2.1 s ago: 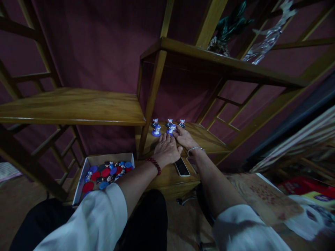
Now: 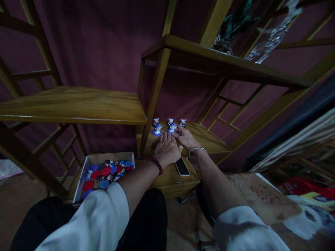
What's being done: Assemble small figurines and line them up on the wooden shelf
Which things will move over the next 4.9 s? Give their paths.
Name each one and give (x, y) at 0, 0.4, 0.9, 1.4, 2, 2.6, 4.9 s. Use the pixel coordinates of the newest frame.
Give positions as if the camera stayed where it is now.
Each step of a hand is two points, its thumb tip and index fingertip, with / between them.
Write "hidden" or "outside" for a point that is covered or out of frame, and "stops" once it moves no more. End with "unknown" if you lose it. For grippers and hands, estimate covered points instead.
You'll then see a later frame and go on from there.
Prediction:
left hand: (181, 146)/(172, 136) (182, 147)/(172, 136) (181, 146)/(172, 135) (181, 146)/(172, 135) (179, 146)/(174, 136) (174, 158)/(178, 154) (107, 197)/(112, 186)
right hand: (172, 133)/(172, 125) (171, 133)/(171, 125) (171, 133)/(171, 125) (171, 133)/(171, 125) (176, 131)/(178, 125) (183, 139)/(183, 137) (119, 184)/(118, 173)

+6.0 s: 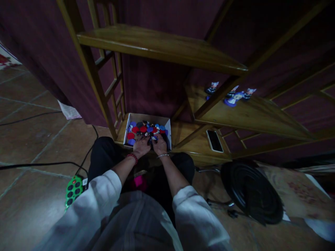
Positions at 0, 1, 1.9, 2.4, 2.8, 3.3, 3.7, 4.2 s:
left hand: (149, 144)/(151, 138) (149, 140)/(149, 136) (148, 138)/(148, 137) (148, 139)/(148, 136) (148, 139)/(149, 136) (148, 139)/(148, 137) (147, 139)/(147, 138) (145, 138)/(145, 136)

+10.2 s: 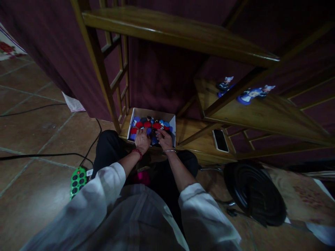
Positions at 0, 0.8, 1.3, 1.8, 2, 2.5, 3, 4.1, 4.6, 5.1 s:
round light blue base: hidden (160, 134) (160, 133) (159, 132) (159, 132) (159, 133) (160, 131) (155, 128) stops
right hand: (159, 133)/(156, 130) (162, 134)/(160, 131) (161, 134)/(160, 132) (161, 133)/(161, 131) (161, 133)/(161, 130) (161, 132)/(161, 129) (162, 131)/(161, 127) (160, 132)/(157, 129) (153, 140)/(152, 136) (155, 137)/(154, 133)

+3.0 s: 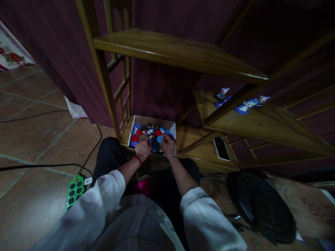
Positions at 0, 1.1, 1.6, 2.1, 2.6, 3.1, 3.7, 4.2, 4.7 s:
right hand: (162, 138)/(162, 135) (160, 140)/(157, 137) (154, 147)/(153, 144) (156, 145)/(154, 141) (156, 144)/(156, 139) (158, 143)/(155, 142) (157, 144)/(154, 142) (155, 145)/(153, 142) (158, 143)/(155, 142)

